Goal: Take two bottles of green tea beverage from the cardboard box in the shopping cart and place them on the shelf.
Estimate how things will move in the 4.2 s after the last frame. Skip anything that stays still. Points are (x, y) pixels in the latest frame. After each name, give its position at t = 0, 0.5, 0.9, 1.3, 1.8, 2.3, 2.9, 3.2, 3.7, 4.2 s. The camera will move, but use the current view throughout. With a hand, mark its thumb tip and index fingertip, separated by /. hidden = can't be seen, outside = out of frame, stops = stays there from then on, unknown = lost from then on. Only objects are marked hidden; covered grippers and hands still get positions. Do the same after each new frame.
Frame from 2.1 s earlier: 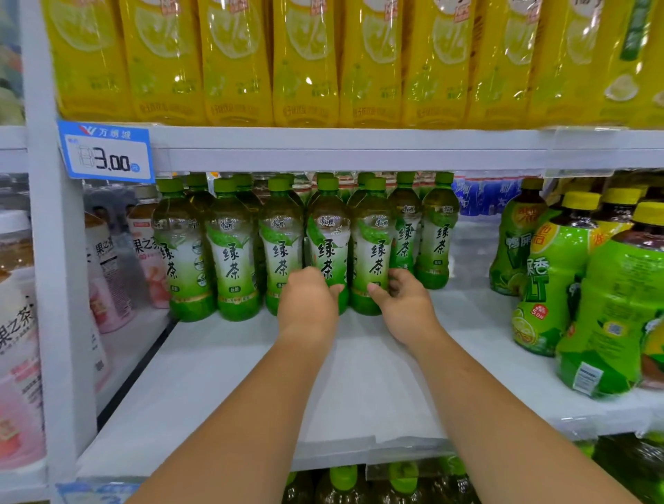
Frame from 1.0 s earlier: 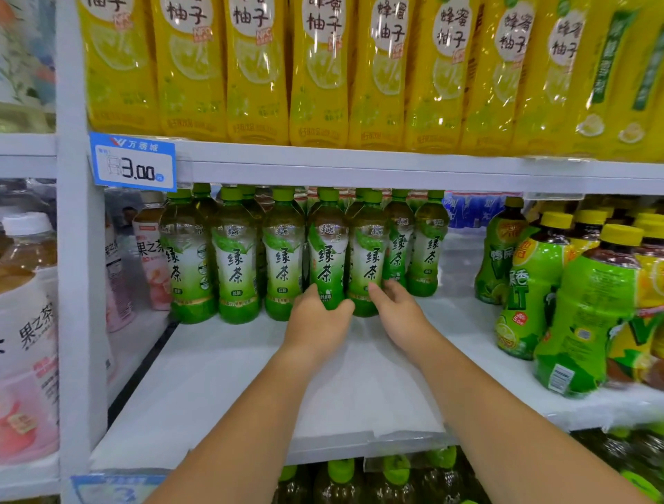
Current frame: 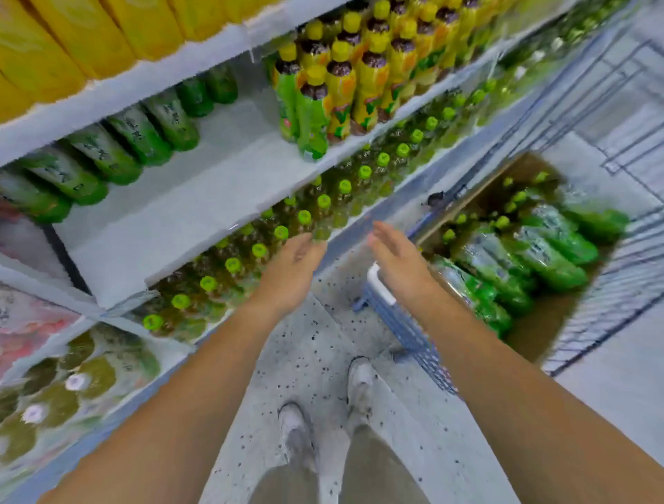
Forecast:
green tea bottle: (545, 258) (545, 258) (545, 258) (556, 258) (554, 260) (517, 242) (351, 213) (245, 202) (212, 168) (216, 151)
green tea bottle with dark green label: (560, 232) (560, 232) (560, 232) (564, 233) (560, 234) (557, 228) (400, 199) (301, 183) (255, 146) (259, 136)
left hand: (332, 242)/(319, 232) (543, 299)/(501, 275) (586, 253)/(536, 250) (561, 252)/(546, 268) (571, 259)/(552, 263) (533, 251)/(507, 243) (368, 236)/(340, 221) (263, 220)/(234, 209) (234, 185)/(210, 178) (242, 166)/(214, 160)
right hand: (377, 241)/(382, 227) (569, 327)/(569, 311) (610, 259)/(607, 250) (581, 232)/(585, 219) (567, 241)/(567, 232) (559, 236)/(545, 236) (411, 220)/(398, 213) (310, 203)/(300, 192) (265, 167)/(258, 154) (262, 156)/(256, 134)

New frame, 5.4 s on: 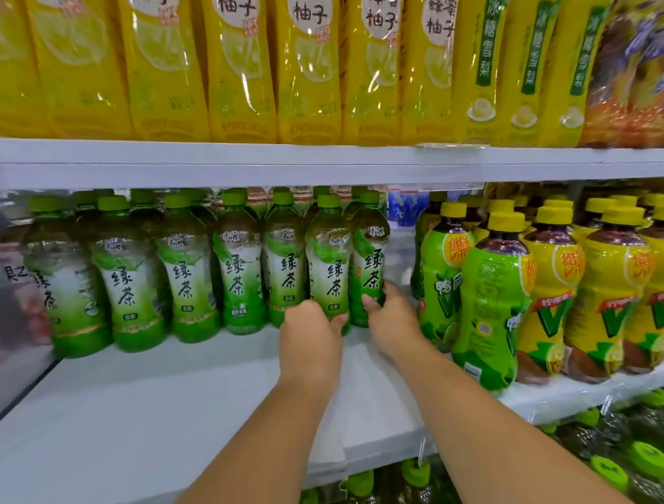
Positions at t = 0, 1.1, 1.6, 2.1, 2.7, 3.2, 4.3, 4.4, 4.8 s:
left hand: (346, 311)/(328, 319) (335, 304)/(318, 312) (335, 301)/(321, 309) (336, 302)/(332, 320) (313, 318)/(297, 325) (638, 427)/(556, 447) unknown
right hand: (368, 294)/(372, 287) (365, 291)/(376, 289) (371, 290)/(375, 289) (363, 287)/(373, 288) (390, 339)/(393, 328) outside unknown

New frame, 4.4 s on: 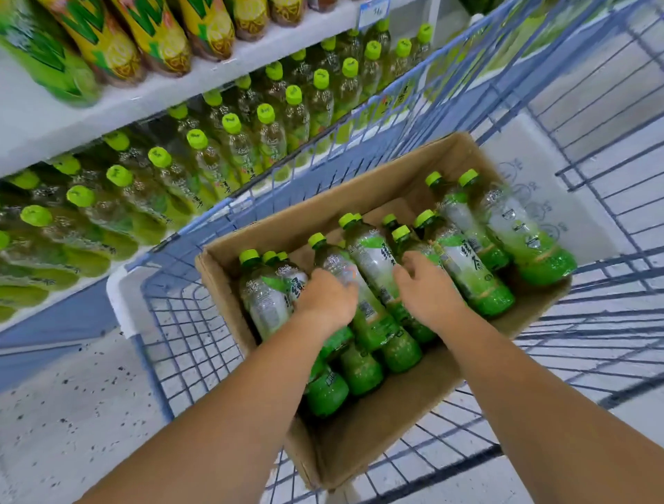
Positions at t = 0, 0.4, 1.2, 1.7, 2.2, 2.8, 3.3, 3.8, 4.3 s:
green tea bottle: (355, 291) (355, 286) (365, 293) (327, 285) (175, 278) outside outside outside outside
green tea bottle: (377, 264) (377, 260) (395, 281) (392, 303) (282, 271) outside outside outside outside
left hand: (349, 277)/(326, 282) (364, 296)/(321, 266) (386, 293)/(358, 272) (350, 281)/(331, 251) (212, 296)/(167, 204) outside outside outside outside
right hand: (394, 262)/(404, 252) (383, 272)/(402, 279) (384, 289)/(401, 281) (383, 306)/(403, 296) (272, 289)/(304, 250) outside outside outside outside

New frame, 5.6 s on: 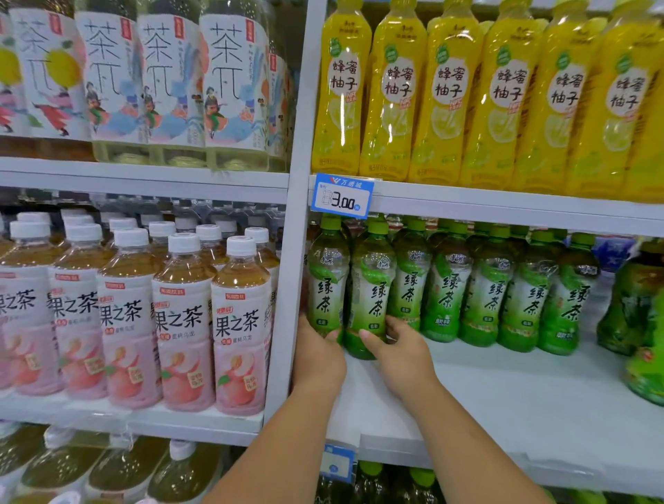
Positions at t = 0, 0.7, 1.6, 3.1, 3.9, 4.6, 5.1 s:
left hand: (334, 329)/(314, 307) (338, 325)/(322, 310) (356, 337)/(340, 337) unknown
right hand: (361, 331)/(374, 314) (366, 330)/(376, 317) (409, 346)/(414, 342) unknown

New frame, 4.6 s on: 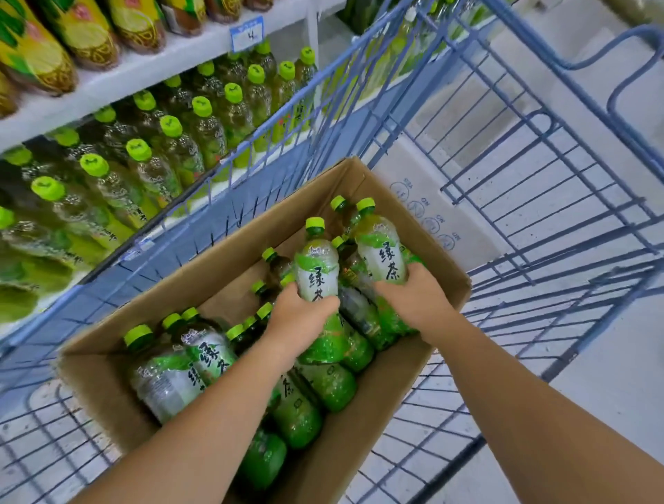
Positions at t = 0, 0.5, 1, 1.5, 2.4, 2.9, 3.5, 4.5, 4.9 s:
green tea bottle: (319, 291) (194, 336) outside hidden hidden outside outside outside outside
green tea bottle: (382, 260) (321, 333) outside hidden outside outside outside outside outside
left hand: (336, 298)/(326, 293) (231, 335)/(223, 310) outside unknown
right hand: (369, 285)/(386, 280) (310, 327)/(324, 308) outside unknown

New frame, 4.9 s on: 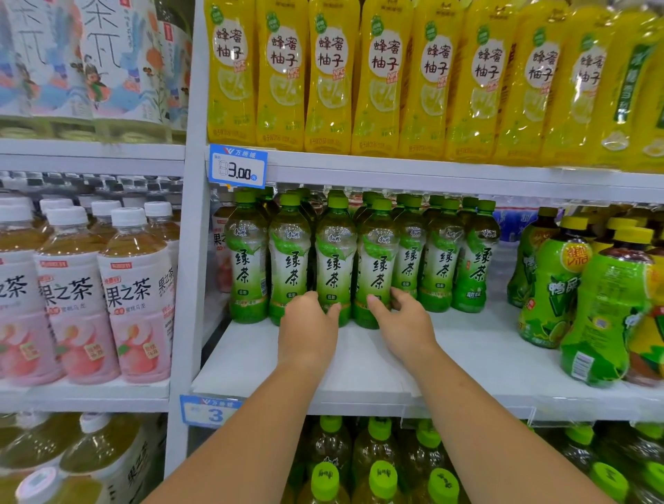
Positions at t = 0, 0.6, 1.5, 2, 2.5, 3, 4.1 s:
left hand: (334, 299)/(326, 314) (338, 298)/(325, 299) unknown
right hand: (371, 294)/(388, 282) (380, 303)/(389, 301) unknown

